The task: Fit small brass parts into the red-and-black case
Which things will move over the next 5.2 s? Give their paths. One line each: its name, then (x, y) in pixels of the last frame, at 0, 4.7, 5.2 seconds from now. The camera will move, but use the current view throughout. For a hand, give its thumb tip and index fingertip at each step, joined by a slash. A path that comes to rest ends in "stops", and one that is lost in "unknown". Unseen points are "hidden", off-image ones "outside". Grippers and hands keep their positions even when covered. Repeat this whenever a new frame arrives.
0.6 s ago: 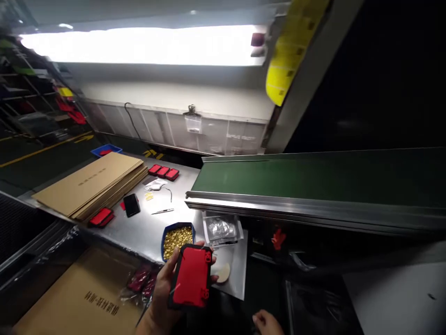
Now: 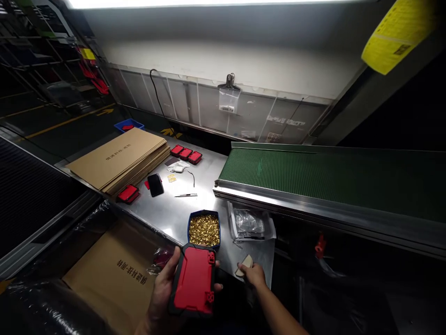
small metal nippers: (240, 270) (224, 261) (224, 254)
right hand: (237, 258)/(242, 264) (224, 274)/(225, 262) (233, 244)/(225, 248)

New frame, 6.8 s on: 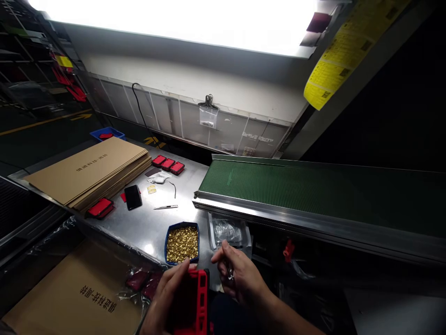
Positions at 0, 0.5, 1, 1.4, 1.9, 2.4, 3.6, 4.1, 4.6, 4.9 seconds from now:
red-and-black case: (192, 302) (192, 315) (191, 331) outside outside outside outside outside outside outside
small metal nippers: (230, 273) (228, 266) (235, 279) (223, 305) (222, 317) (223, 312) (226, 310) (219, 281) (217, 268) (193, 281)
left hand: (201, 326)/(187, 264) outside/(196, 280) outside/(195, 296) outside/(196, 305) outside/(198, 307) outside/(198, 307) outside/(193, 308) unknown
right hand: (221, 240)/(213, 261) (223, 272)/(222, 256) (246, 280)/(226, 262) (222, 327)/(226, 292) outside/(225, 306) (222, 329)/(225, 302) (225, 324)/(228, 292) (220, 289)/(219, 281) (217, 270)/(216, 269) (193, 291)/(195, 285)

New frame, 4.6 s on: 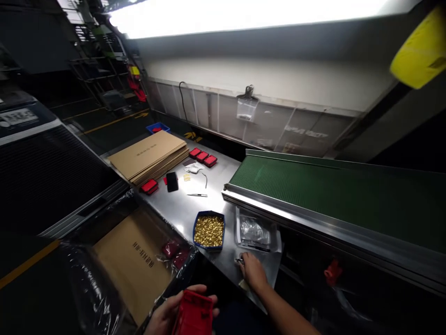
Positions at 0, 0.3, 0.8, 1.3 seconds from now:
small metal nippers: (239, 262) (216, 263) (197, 283) (196, 284)
left hand: (189, 287)/(205, 290) (184, 274)/(207, 275) (179, 270)/(199, 259) (179, 271)/(200, 262)
right hand: (239, 264)/(237, 262) (215, 271)/(217, 267) (198, 292)/(201, 294) (199, 289)/(204, 296)

